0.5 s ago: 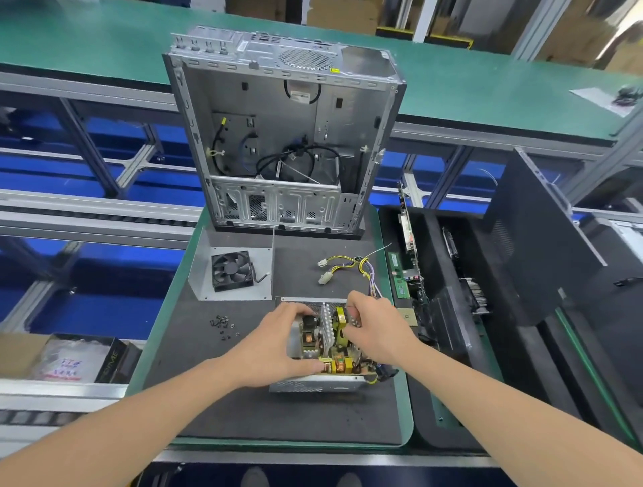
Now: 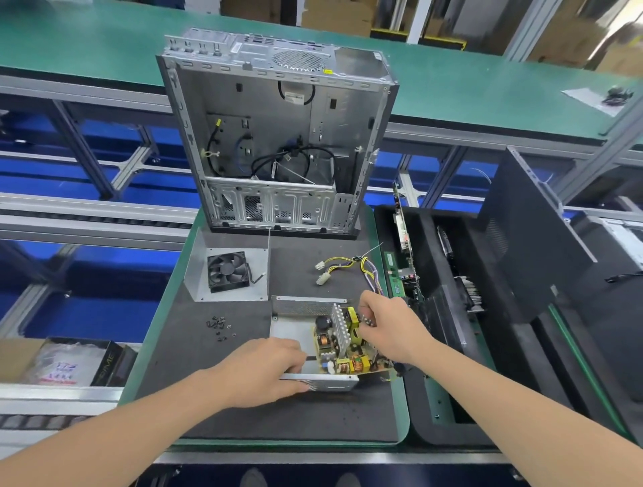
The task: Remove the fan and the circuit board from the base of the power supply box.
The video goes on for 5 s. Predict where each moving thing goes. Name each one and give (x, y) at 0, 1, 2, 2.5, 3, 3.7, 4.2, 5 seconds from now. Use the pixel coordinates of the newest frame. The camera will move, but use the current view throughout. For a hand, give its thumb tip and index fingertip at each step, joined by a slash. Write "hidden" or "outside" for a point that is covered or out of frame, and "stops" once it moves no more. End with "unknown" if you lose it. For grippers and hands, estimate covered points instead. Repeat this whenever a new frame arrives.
yellow power supply circuit board with wires: (349, 344) (375, 328) (350, 265) (340, 279) (336, 274) (316, 275) stops
grey metal power supply base tray: (309, 346) (298, 357) (288, 366) stops
left hand: (308, 386)/(283, 376) (287, 402)/(262, 386) (309, 210)/(320, 237) (352, 196)/(345, 212) (318, 189)/(322, 194) (309, 216)/(311, 218) (304, 216)/(307, 214) (251, 249)/(256, 241)
right hand: (368, 325)/(370, 320) (389, 305)/(397, 294) (363, 238)/(373, 224) (355, 252)/(361, 241) (355, 251)/(356, 241) (333, 263)/(338, 255) (325, 266)/(337, 260) (321, 280)/(314, 275)

